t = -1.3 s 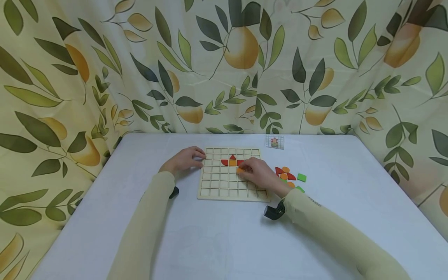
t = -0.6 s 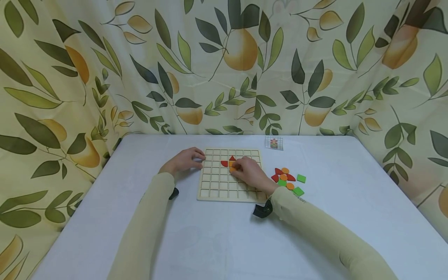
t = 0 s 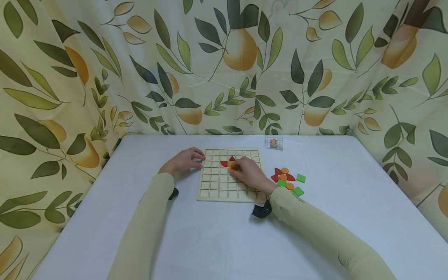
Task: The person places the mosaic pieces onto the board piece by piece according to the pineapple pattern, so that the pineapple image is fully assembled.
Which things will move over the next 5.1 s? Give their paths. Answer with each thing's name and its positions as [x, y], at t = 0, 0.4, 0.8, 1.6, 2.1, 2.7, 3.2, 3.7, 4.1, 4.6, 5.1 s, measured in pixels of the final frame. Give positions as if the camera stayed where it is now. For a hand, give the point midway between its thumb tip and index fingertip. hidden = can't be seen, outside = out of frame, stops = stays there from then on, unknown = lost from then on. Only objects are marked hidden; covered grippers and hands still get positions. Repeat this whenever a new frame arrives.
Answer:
red quarter-circle tile: [290, 177] [290, 177] [290, 177] [290, 177] [290, 175] [292, 172] [292, 171] [269, 165] [248, 169] [241, 170] [240, 170]
right hand: [238, 170] [246, 167] [271, 164] [293, 170] [296, 176] [298, 174] [298, 173] [275, 167] [254, 171] [247, 172] [246, 171]

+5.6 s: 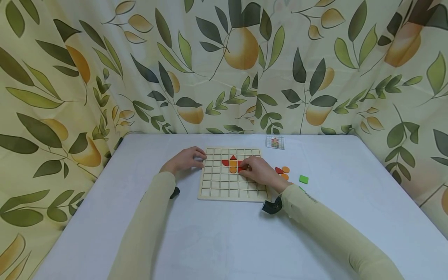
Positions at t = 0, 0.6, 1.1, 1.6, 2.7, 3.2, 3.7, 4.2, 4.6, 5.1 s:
right hand: [247, 170] [247, 170] [251, 168] [277, 165] [300, 169] [298, 173] [296, 173] [291, 174] [284, 177] [281, 178]

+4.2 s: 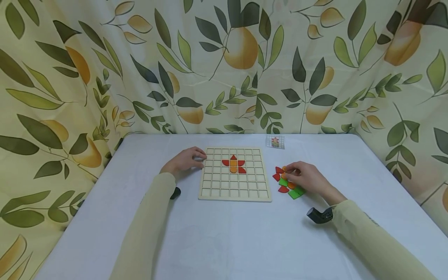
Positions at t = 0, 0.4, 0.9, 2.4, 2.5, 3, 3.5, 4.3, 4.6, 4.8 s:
right hand: [292, 173] [284, 177] [282, 178] [281, 178] [281, 177] [279, 177] [279, 174] [279, 178] stops

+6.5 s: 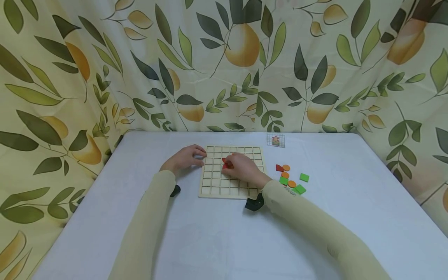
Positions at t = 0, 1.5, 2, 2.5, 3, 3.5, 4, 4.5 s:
right hand: [232, 168] [232, 168] [238, 163] [278, 160] [300, 166] [304, 169] [306, 174] [311, 177]

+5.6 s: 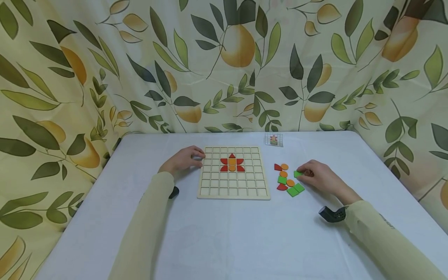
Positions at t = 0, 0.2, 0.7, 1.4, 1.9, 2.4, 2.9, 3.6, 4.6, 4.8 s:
green square tile: [298, 174] [298, 172] [278, 168] [236, 174] [232, 175] stops
right hand: [305, 175] [305, 173] [285, 168] [242, 175] [239, 176] [239, 176] [248, 172] [294, 166] [290, 166] [291, 163]

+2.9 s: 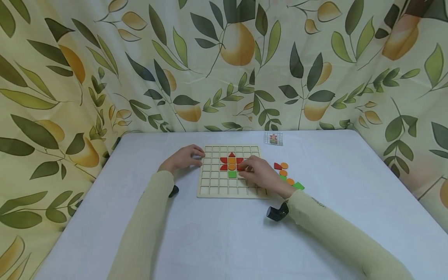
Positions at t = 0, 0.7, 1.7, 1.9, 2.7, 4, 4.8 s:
orange round tile: [284, 166] [284, 166] [284, 165] [284, 161] [232, 162] [223, 174] [223, 174]
right hand: [248, 171] [294, 165] [290, 165] [290, 162] [239, 170] [235, 173] [292, 165]

